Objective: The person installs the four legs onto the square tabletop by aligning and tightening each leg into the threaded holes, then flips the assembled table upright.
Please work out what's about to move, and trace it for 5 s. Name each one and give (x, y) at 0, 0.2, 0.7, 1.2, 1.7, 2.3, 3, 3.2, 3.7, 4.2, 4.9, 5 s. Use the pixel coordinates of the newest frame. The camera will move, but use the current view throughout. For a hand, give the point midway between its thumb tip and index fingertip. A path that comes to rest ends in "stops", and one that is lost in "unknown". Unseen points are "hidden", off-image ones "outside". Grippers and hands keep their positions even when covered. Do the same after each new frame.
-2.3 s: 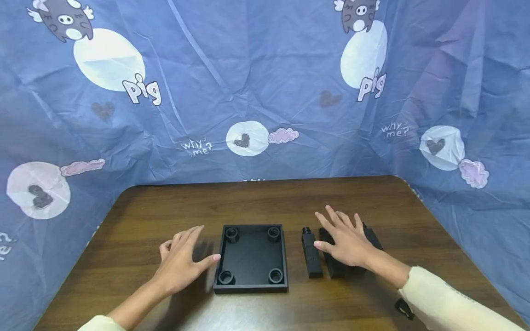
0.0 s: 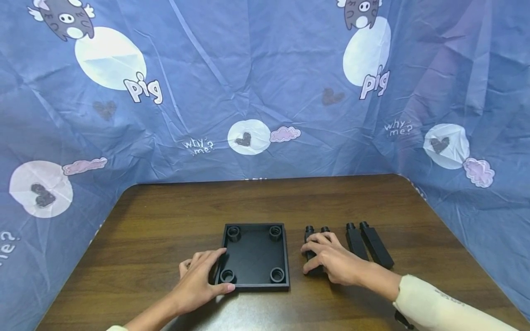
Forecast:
black square table leg: (313, 251) (313, 251) (310, 246) (308, 238) (306, 234) (302, 215) (276, 210) (267, 211) (255, 212) (239, 215) (233, 219) (233, 219)
right hand: (309, 262) (308, 262) (302, 250) (302, 232) (301, 225) (297, 210) (273, 203) (265, 204) (253, 203) (239, 205) (232, 207) (231, 208)

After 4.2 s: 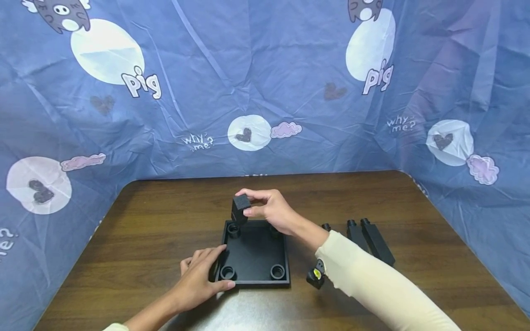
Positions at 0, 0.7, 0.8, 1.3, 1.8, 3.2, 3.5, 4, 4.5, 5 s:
right hand: (239, 202) (232, 204) (231, 205) (228, 203) (227, 199) (227, 197) (228, 200) (226, 203) stops

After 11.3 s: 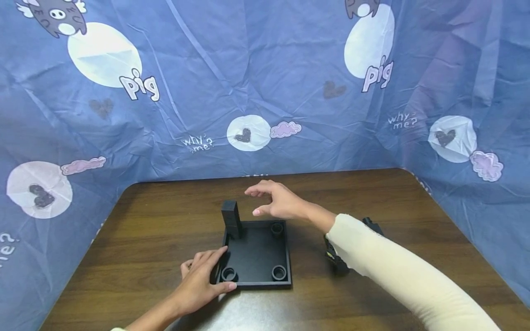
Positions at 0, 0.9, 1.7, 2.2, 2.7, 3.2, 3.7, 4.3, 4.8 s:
black square table leg: (336, 252) (336, 252) (336, 252) (336, 250) (334, 248) (334, 248) (329, 246) (328, 239) (317, 222)
right hand: (249, 202) (294, 222) (320, 244) (332, 256) (335, 257) (329, 260) (325, 245) (321, 231) (313, 217)

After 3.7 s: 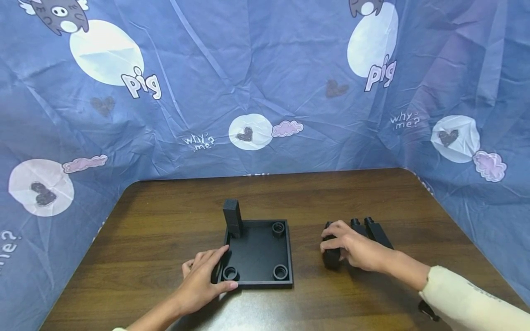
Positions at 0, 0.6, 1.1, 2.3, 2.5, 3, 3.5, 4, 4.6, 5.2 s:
black square table leg: (331, 246) (330, 238) (319, 222) (290, 208) (287, 210) (280, 214) stops
right hand: (326, 245) (323, 230) (315, 217) (288, 203) (285, 203) (279, 205) (277, 207) (276, 204) stops

